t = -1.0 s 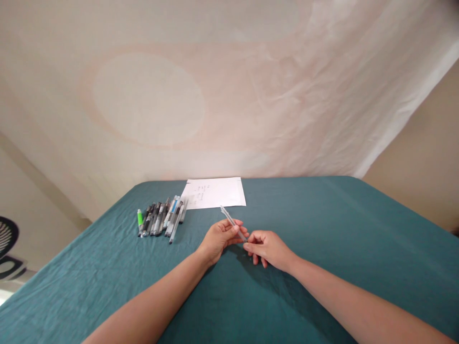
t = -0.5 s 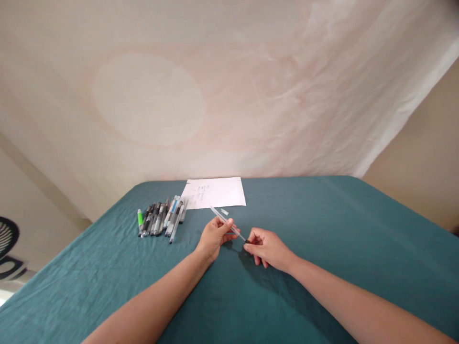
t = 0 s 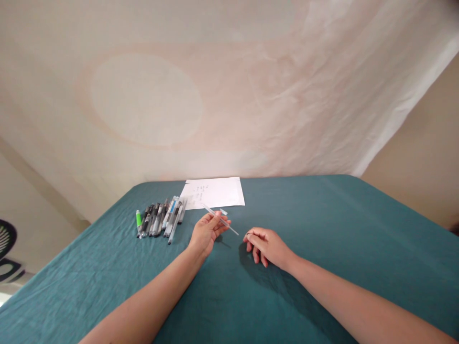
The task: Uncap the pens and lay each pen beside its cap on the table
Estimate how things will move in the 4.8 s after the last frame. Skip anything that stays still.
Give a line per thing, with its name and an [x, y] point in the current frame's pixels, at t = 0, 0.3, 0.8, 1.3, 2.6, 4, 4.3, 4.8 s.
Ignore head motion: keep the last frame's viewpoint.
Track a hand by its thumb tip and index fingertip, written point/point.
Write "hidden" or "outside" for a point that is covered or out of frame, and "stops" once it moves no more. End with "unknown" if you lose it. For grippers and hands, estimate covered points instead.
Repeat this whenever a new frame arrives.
clear pen barrel: [218, 218] [224, 220] [203, 212] [217, 222] [212, 224] [210, 220] stops
thin ink refill: [234, 230] [238, 236] [234, 225] [220, 216] hidden [212, 221] stops
left hand: [222, 214]/[222, 216] [230, 219]/[230, 222] [209, 209]/[210, 209] [225, 219]/[223, 226] [222, 214]/[219, 208] [200, 209]/[201, 209] [204, 216]/[206, 216] [206, 221]/[210, 214]
right hand: [248, 237]/[245, 243] [246, 242]/[242, 247] [247, 241]/[242, 247] [245, 244]/[241, 250] [244, 246]/[240, 252] [245, 244]/[240, 252] [243, 245]/[239, 252] [242, 247]/[238, 253]

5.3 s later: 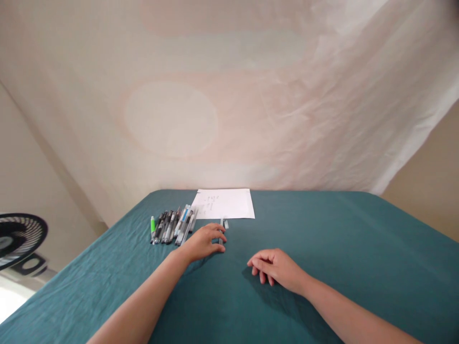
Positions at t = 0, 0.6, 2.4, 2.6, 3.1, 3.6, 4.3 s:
clear pen cap: [227, 224] [227, 224] [224, 224] [222, 224] [218, 225] [214, 225] [214, 225]
left hand: [224, 249]/[227, 243] [226, 240]/[231, 230] [219, 225]/[226, 219] [224, 227]/[228, 224] [218, 228]/[222, 225] [210, 226]/[213, 225] [211, 227]/[214, 227]

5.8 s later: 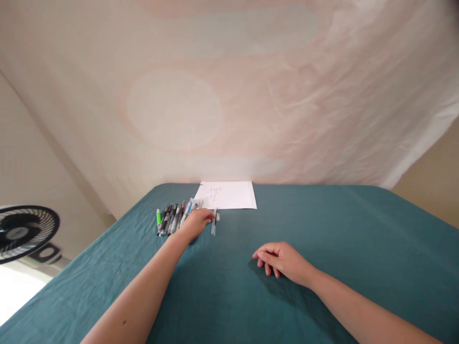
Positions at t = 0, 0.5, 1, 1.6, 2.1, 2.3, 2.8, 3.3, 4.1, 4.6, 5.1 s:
clear pen barrel: [199, 210] [199, 210] [199, 210] [199, 210] [199, 210] [204, 211] [206, 208] [242, 210] [253, 235] [261, 252] [262, 242]
clear pen cap: hidden hidden hidden hidden hidden hidden hidden [257, 194] hidden hidden [248, 242]
left hand: [211, 221]/[215, 220] [210, 221]/[212, 221] [210, 217]/[213, 218] [203, 213]/[202, 209] [197, 214]/[194, 212] [200, 215]/[200, 212] [205, 216]/[202, 215] [235, 217]/[234, 223] [260, 255]/[256, 258] [260, 254]/[255, 257] [254, 245]/[255, 233]
right hand: [260, 255]/[255, 261] [260, 255]/[255, 261] [260, 255]/[255, 261] [260, 256]/[255, 261] [260, 255]/[255, 261] [260, 255]/[255, 261] [260, 255]/[255, 261] [271, 234]/[259, 230] [266, 255]/[268, 263] [266, 255]/[269, 261] [270, 246]/[262, 246]

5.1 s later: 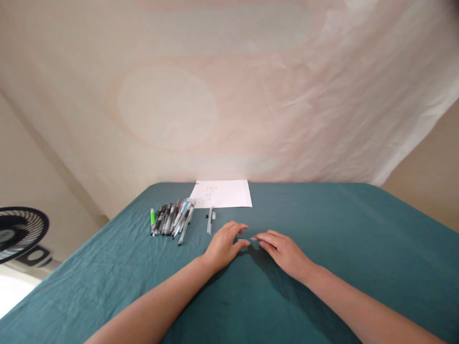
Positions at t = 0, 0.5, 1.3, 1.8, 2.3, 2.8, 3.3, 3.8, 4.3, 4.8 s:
clear pen barrel: [256, 239] [251, 229] [246, 228] [246, 228] [245, 228] [247, 232] [245, 231] [244, 230] stops
left hand: [248, 243]/[249, 230] [237, 225]/[237, 223] [238, 222]/[241, 218] [240, 224]/[241, 222] [240, 222]/[241, 220] [246, 230]/[248, 227] [247, 227]/[245, 231] [250, 233]/[250, 233] [247, 230]/[247, 228] [247, 230]/[249, 229]
right hand: [264, 243]/[256, 243] [266, 234]/[264, 245] [265, 239]/[265, 251] [265, 242]/[263, 252] [262, 242]/[258, 253] [264, 254]/[263, 268] [257, 257]/[257, 267] [256, 256]/[256, 262] [258, 246]/[256, 256] [258, 246]/[255, 254]

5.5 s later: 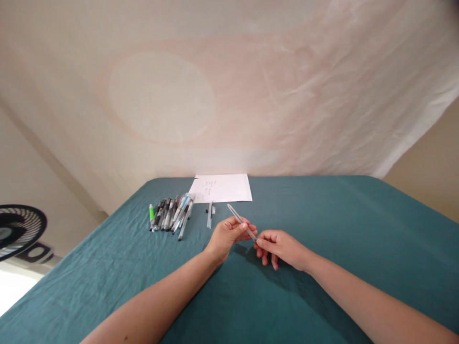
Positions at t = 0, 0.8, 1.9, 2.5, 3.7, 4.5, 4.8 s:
clear pen barrel: [242, 223] [242, 223] [218, 203] [229, 214] [234, 215] [227, 215] [227, 215]
thin ink refill: hidden hidden [245, 230] [246, 229] [230, 214] [224, 218] [224, 218]
left hand: [248, 225]/[248, 224] [247, 225]/[247, 224] [220, 202]/[223, 203] [229, 216]/[228, 205] [234, 230]/[234, 229] [262, 250]/[260, 241] [255, 244]/[258, 245]
right hand: [258, 242]/[258, 249] [258, 241]/[257, 246] [256, 245]/[259, 251] [256, 244]/[260, 250] [256, 246]/[257, 249] [259, 235]/[258, 239] [258, 235]/[256, 239]

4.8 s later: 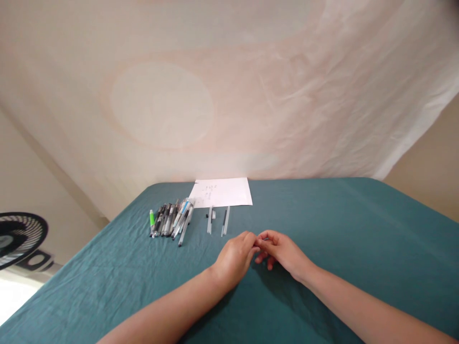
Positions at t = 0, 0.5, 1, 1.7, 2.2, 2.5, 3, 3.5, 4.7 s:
clear pen cap: [244, 240] [244, 240] [244, 240] [244, 240] [246, 241] [240, 234] [231, 224] hidden [226, 216]
left hand: [256, 249]/[258, 250] [215, 214]/[221, 212] [221, 216]/[231, 214] [222, 216]/[229, 216] [250, 245]/[250, 242] [241, 226]/[239, 227] [231, 226]/[235, 223] [230, 217]/[232, 211] [268, 246]/[265, 247]

